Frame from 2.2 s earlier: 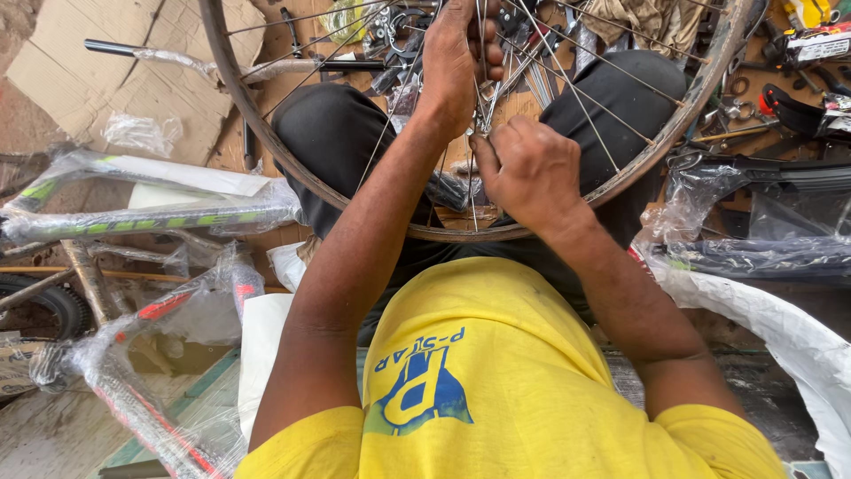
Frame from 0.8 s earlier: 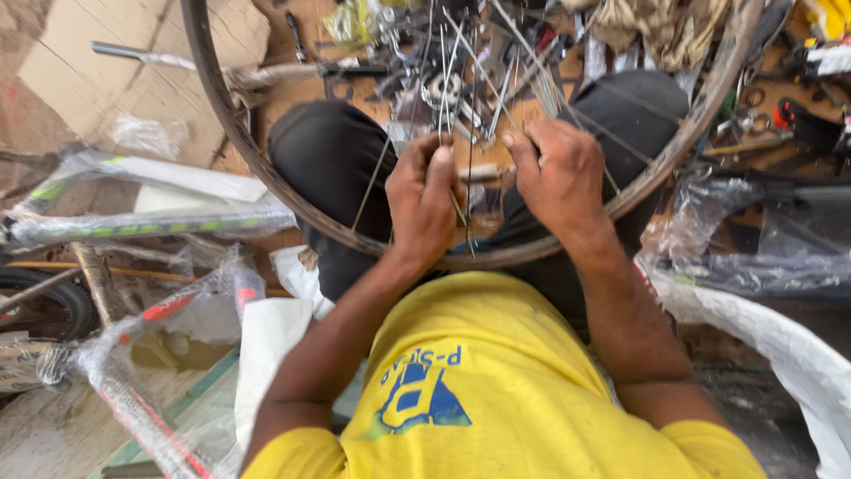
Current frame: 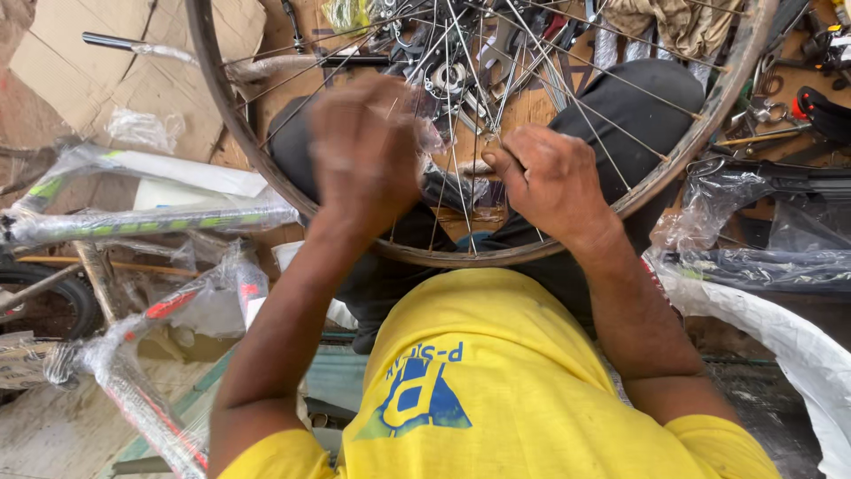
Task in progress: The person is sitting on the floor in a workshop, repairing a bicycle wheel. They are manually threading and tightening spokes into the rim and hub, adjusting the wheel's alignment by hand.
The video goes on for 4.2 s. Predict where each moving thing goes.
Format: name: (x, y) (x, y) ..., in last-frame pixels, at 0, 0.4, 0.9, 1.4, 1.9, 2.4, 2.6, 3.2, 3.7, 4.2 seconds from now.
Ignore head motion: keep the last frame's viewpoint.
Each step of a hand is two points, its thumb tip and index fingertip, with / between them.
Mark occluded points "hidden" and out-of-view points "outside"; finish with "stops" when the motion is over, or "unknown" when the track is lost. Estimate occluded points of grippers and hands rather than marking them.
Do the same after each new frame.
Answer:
bicycle wheel with rusty rim: (479, 100) (478, 100) (465, 113) (463, 128) (457, 125) (463, 126) (463, 132) (475, 137) stops
left hand: (401, 118)/(410, 79) (506, 180)/(492, 139) (460, 200)/(446, 136) (438, 189)/(428, 126) (439, 184)/(425, 129) (442, 176)/(427, 132) (457, 186)/(437, 123) (474, 185)/(453, 118) (469, 143)/(464, 104) (472, 167)/(460, 112)
right hand: (491, 152)/(510, 157) (499, 183)/(518, 179) (477, 220)/(487, 202) (472, 196)/(465, 181) (452, 186)/(466, 191) (493, 171)/(506, 165) (477, 163)/(491, 145) (487, 202)/(486, 188) (491, 206)/(491, 212) (489, 202)/(497, 213)

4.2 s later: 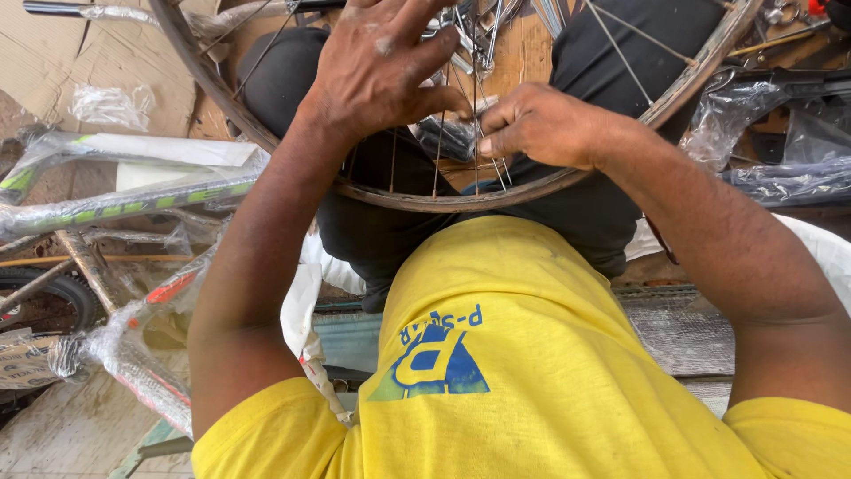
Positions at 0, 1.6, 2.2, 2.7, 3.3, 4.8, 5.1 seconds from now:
bicycle wheel with rusty rim: (459, 73) (387, 90) (391, 88) (396, 77) (388, 81) (392, 95) (390, 96)
small metal spoke nipple: hidden hidden (632, 161) (627, 157) (596, 149) hidden hidden
left hand: (460, 111)/(439, 49) (534, 99)/(533, 86) (549, 120)/(564, 106) (547, 116)/(561, 110) (564, 109)/(561, 110) (554, 123)/(566, 126) (553, 124)/(563, 128)

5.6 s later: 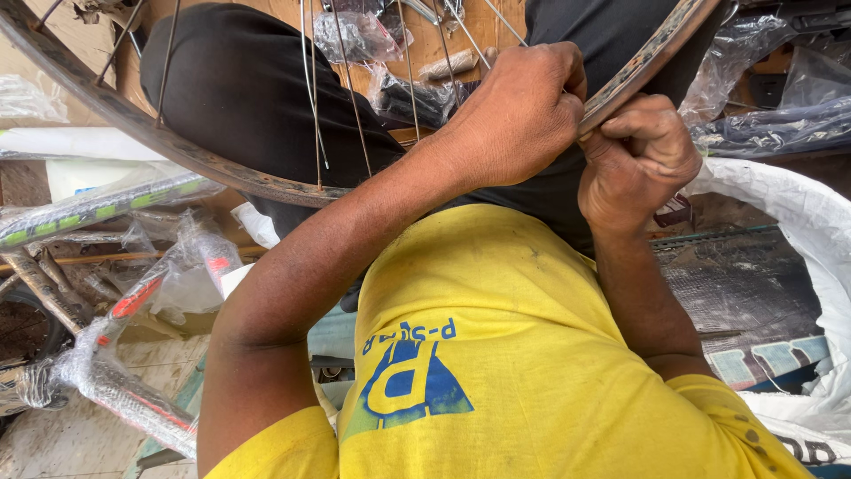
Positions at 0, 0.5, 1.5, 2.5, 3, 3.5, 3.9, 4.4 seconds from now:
bicycle wheel with rusty rim: (359, 73) (354, 67) (363, 61) (359, 60) (365, 43) (372, 23) (365, 23) (365, 24)
left hand: (560, 97)/(567, 98) (587, 85)/(562, 86) (584, 78)/(567, 79) (596, 42)/(567, 46) (585, 34)/(572, 37) (587, 31)/(575, 25) (556, 44)/(554, 24) (533, 66)/(521, 61)
right hand: (584, 122)/(609, 130) (583, 107)/(600, 110) (585, 113)/(589, 114) (798, 12)/(773, 5) outside outside outside outside/(709, 4)

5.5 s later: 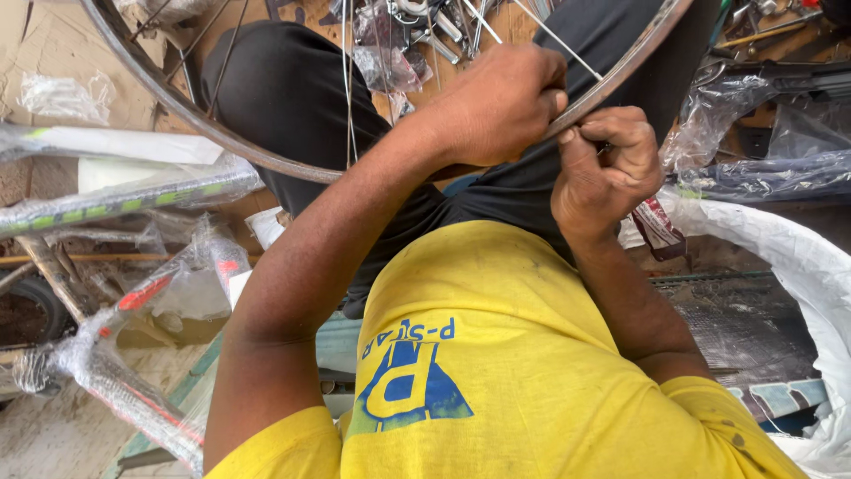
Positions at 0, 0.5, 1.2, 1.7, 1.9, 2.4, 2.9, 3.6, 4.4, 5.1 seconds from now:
bicycle wheel with rusty rim: (388, 64) (376, 65) (380, 54) (377, 56) (377, 55) (378, 57) (391, 49) (408, 44) (409, 19) (408, 22)
left hand: (555, 92)/(544, 103) (542, 95)/(539, 104) (539, 96)/(534, 104) (534, 96)/(534, 101) (532, 95)/(531, 103) (540, 101)/(536, 99) (544, 103)/(536, 99) (544, 102)/(533, 108) (546, 105)/(530, 105) (534, 107)/(529, 108)
right hand: (563, 127)/(584, 134) (551, 130)/(574, 133) (552, 131)/(576, 133) (553, 132)/(575, 135) (549, 128)/(573, 132) (543, 127)/(563, 118) (542, 125)/(558, 129) (542, 131)/(555, 132) stops

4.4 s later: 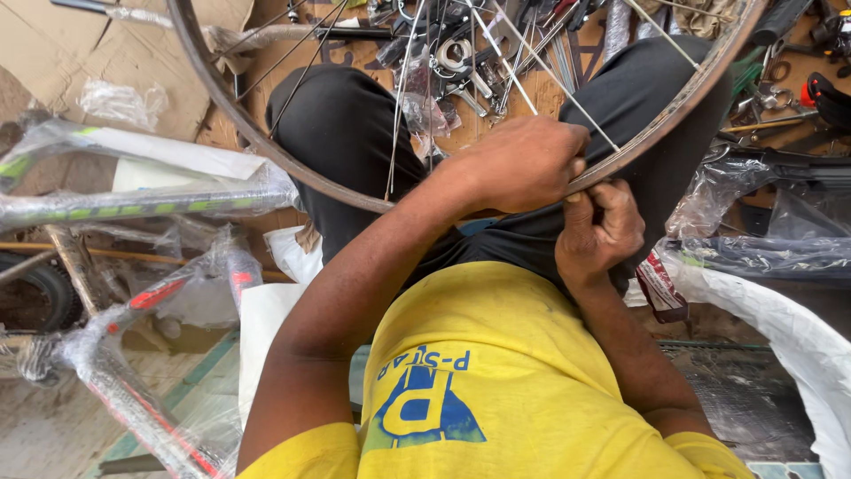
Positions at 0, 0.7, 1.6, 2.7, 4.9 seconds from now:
bicycle wheel with rusty rim: (465, 77) (464, 80) (456, 83) (444, 118) (434, 120)
left hand: (578, 166)/(562, 163) (567, 166)/(561, 166) (570, 165)/(562, 162) (575, 160)/(562, 160) (477, 82)/(491, 78)

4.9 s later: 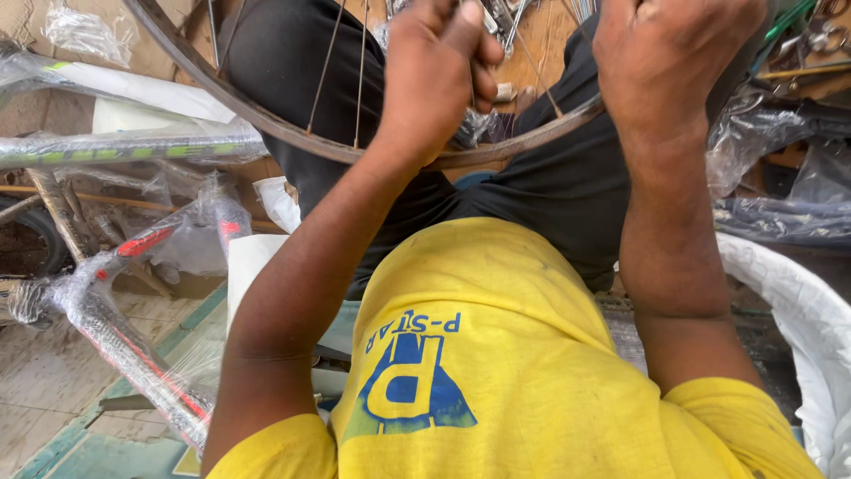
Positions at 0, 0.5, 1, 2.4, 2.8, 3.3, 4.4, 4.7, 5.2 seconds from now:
bicycle wheel with rusty rim: (425, 56) (428, 53) (414, 63) (432, 70) (434, 69) (436, 72) (435, 75) (436, 74) (425, 55)
left hand: (476, 8)/(494, 5) (502, 50)/(494, 45) (528, 75)/(514, 66) (580, 66)/(562, 48) (583, 65)/(563, 52) (584, 67)/(557, 57) (576, 58)/(559, 57) (576, 59)/(556, 52) (554, 69)/(544, 65)

